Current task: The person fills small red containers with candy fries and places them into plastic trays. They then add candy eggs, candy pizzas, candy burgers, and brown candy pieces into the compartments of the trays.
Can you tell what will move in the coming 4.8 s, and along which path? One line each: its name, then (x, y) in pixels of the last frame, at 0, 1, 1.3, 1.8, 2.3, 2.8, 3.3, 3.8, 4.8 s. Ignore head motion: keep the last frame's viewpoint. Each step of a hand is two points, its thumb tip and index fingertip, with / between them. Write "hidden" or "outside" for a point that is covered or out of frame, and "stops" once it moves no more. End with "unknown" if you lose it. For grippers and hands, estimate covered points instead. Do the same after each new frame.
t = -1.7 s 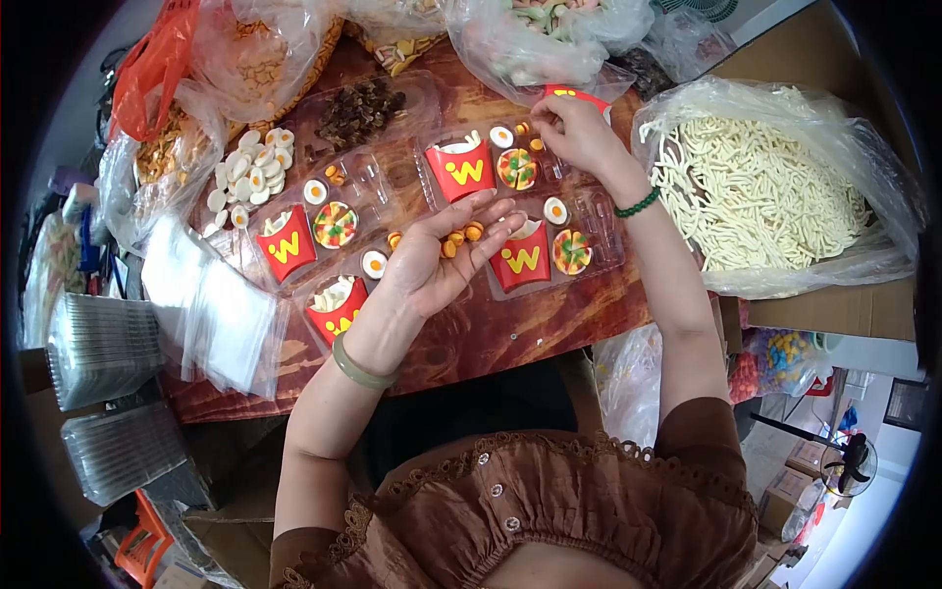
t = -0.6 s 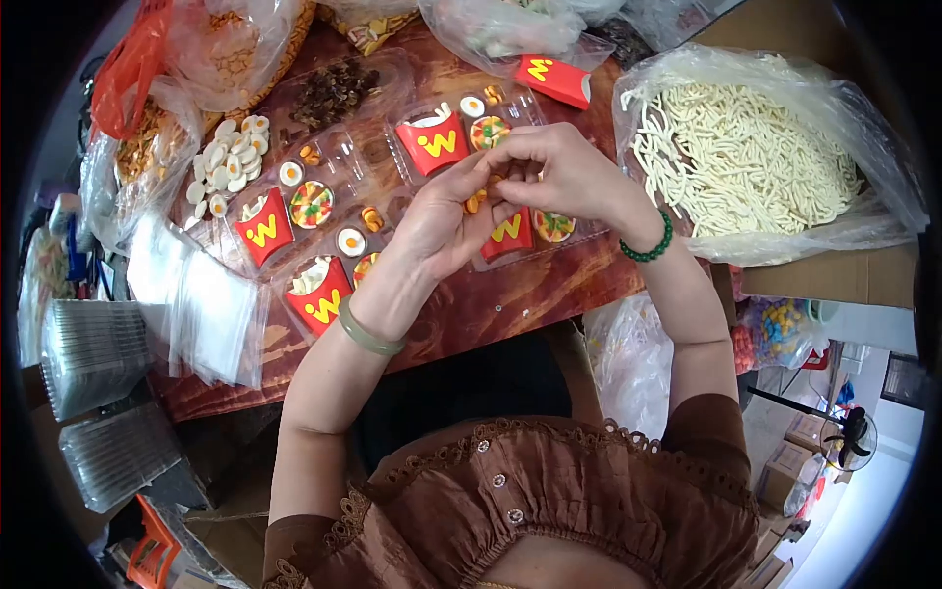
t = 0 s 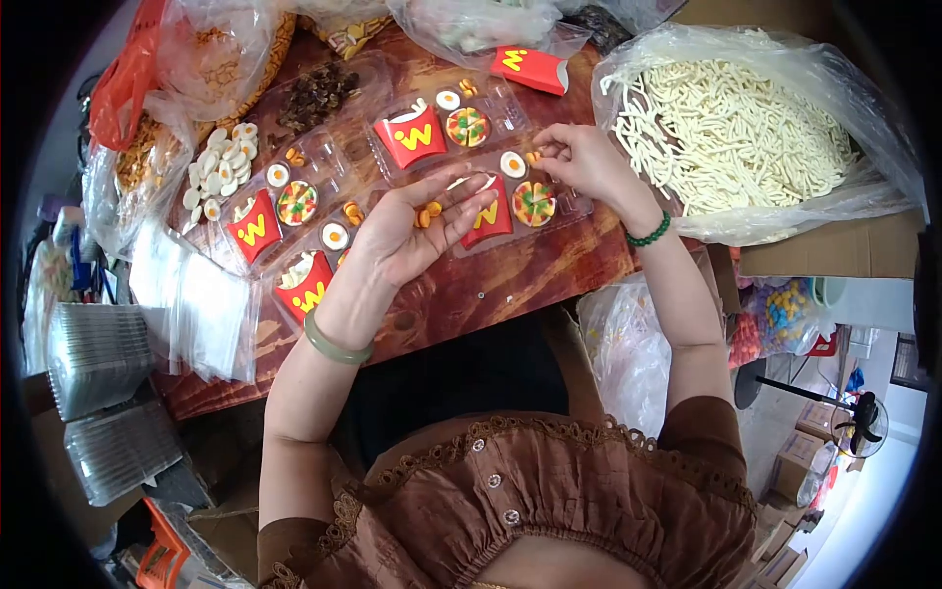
handful of candy hot dogs: hidden hidden hidden outside (325, 27) (323, 181) (409, 218) (427, 252) (415, 295)
candy hot dog: hidden hidden hidden hidden (382, 59) (445, 72) (494, 86) (476, 99) (481, 99)
candy hot dog: hidden hidden hidden hidden hidden hidden hidden (394, 187) (488, 165)
left hand: (442, 175)/(469, 169) outside outside outside (314, 7)/outside (309, 145)/(338, 129) (399, 179)/(424, 168) (423, 215)/(449, 207) (412, 261)/(438, 249)
right hand: (535, 163)/(540, 153) (527, 157)/(521, 141) (531, 182)/(523, 168) (544, 187)/(535, 170) (478, 87)/(470, 73) (401, 84)/(408, 76) (501, 82)/(512, 77) (477, 102)/(488, 96) (409, 189)/(424, 184)

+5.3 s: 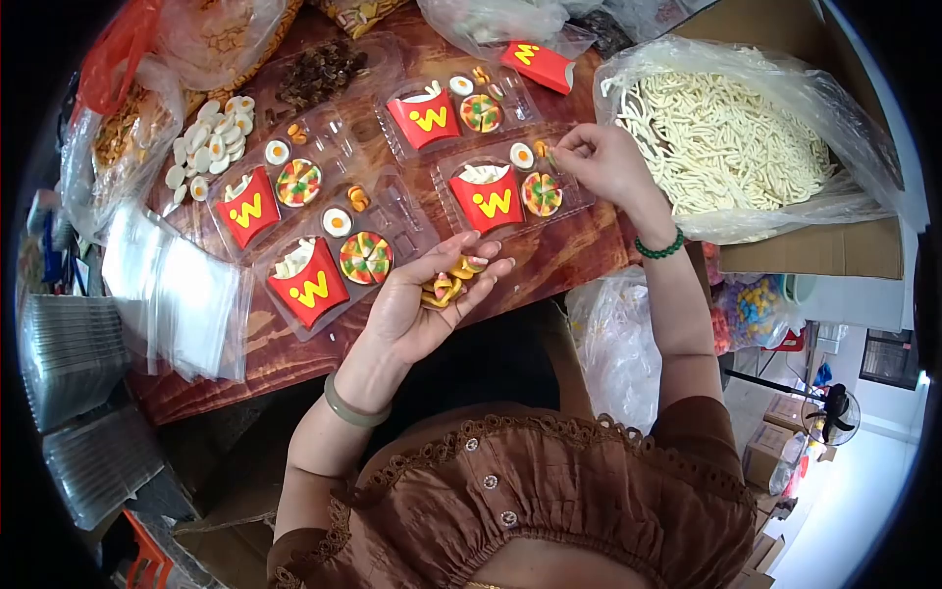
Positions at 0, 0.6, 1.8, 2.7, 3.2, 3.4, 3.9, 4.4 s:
handful of candy hot dogs: (449, 283) (461, 258) (295, 259) (320, 297) outside hidden hidden hidden
handful of brown candy pieces: hidden hidden hidden hidden hidden hidden (279, 71) (316, 69)
left hand: (451, 247)/(475, 235) (456, 224)/(481, 207) (271, 224)/(301, 201) (302, 253)/(329, 234) outside outside (262, 53)/(270, 47) (295, 52)/(327, 42)
right hand: (549, 152)/(559, 154) (558, 155)/(560, 151) (279, 163)/(285, 150) (371, 221)/(371, 211) (417, 191)/(411, 169) (453, 153)/(448, 134) (327, 83)/(313, 64) (305, 46)/(305, 46)

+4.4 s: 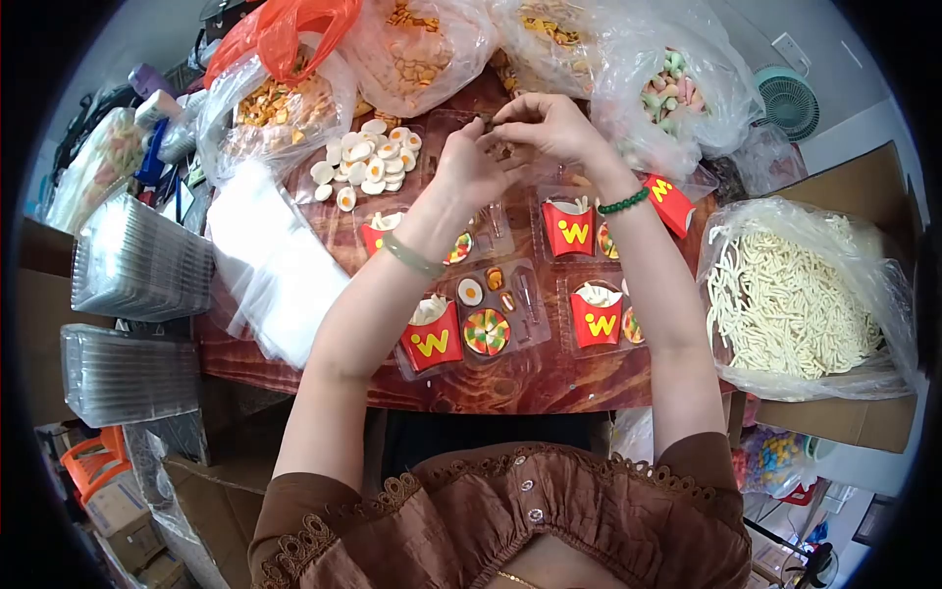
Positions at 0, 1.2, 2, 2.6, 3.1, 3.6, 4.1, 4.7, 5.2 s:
handful of brown candy pieces: (496, 147) (500, 363) (468, 388) (464, 383) (469, 380) (503, 374) (493, 360) (455, 342) (448, 344)
brown candy piece: hidden hidden (514, 316) (517, 327) (516, 336) hidden hidden (515, 335) (515, 335)
brown candy piece: hidden hidden hidden hidden hidden hidden (512, 326) (483, 239) (482, 241)
left hand: (483, 123)/(512, 125) (486, 327)/(514, 325) (461, 359)/(477, 348) (450, 354)/(474, 344) (449, 354)/(479, 343) (489, 366)/(511, 343) (487, 343)/(504, 323) (446, 330)/(462, 309) (439, 330)/(451, 310)
right hand: (500, 129)/(497, 126) (511, 348)/(506, 335) (519, 329)/(521, 317) (520, 338)/(520, 326) (518, 343)/(519, 333) (525, 377)/(517, 363) (516, 342)/(513, 329) (484, 246)/(488, 235) (483, 246)/(487, 233)

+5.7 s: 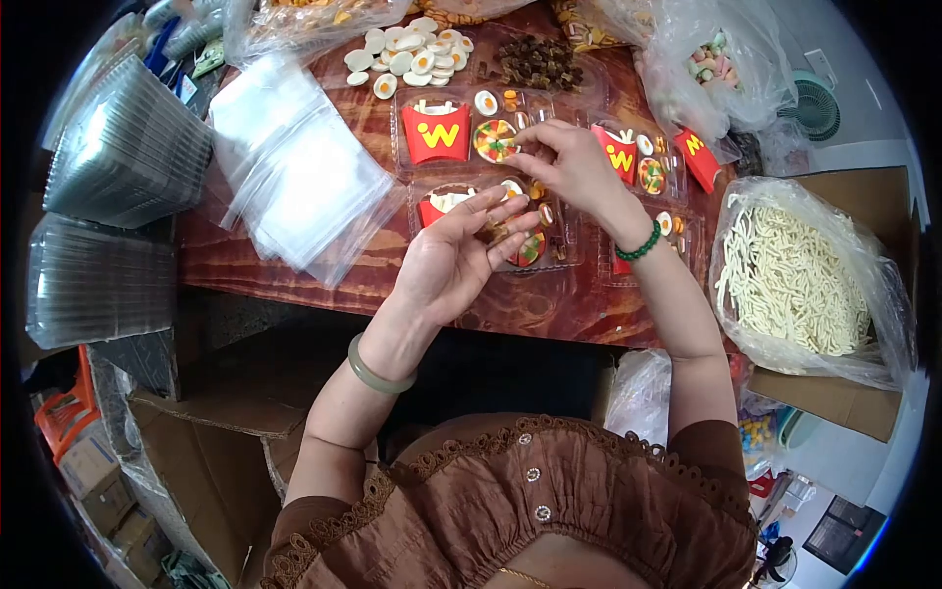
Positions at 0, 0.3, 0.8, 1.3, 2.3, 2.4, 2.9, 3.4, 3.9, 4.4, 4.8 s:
brown candy piece: hidden hidden (668, 264) (688, 267) (683, 277) (682, 275) (680, 274) hidden hidden hidden (684, 273)
brown candy piece: hidden hidden hidden hidden hidden hidden hidden hidden (562, 85) (589, 92) (681, 159)
left hand: (485, 209)/(505, 193) (490, 206)/(510, 183) (618, 259)/(631, 245) (642, 282)/(651, 270) (633, 271)/(642, 260) (634, 270)/(643, 260) (634, 268)/(644, 260) (638, 202)/(662, 221) (524, 121)/(547, 125) (556, 103)/(552, 96) (675, 156)/(670, 157)
right hand: (519, 153)/(521, 139) (530, 173)/(520, 152) (670, 273)/(678, 260) (691, 276)/(695, 272) (689, 280)/(694, 277) (688, 281)/(694, 277) (693, 277)/(696, 268) (646, 263)/(651, 246) (573, 90)/(567, 80) (596, 89)/(589, 88) (690, 167)/(676, 156)

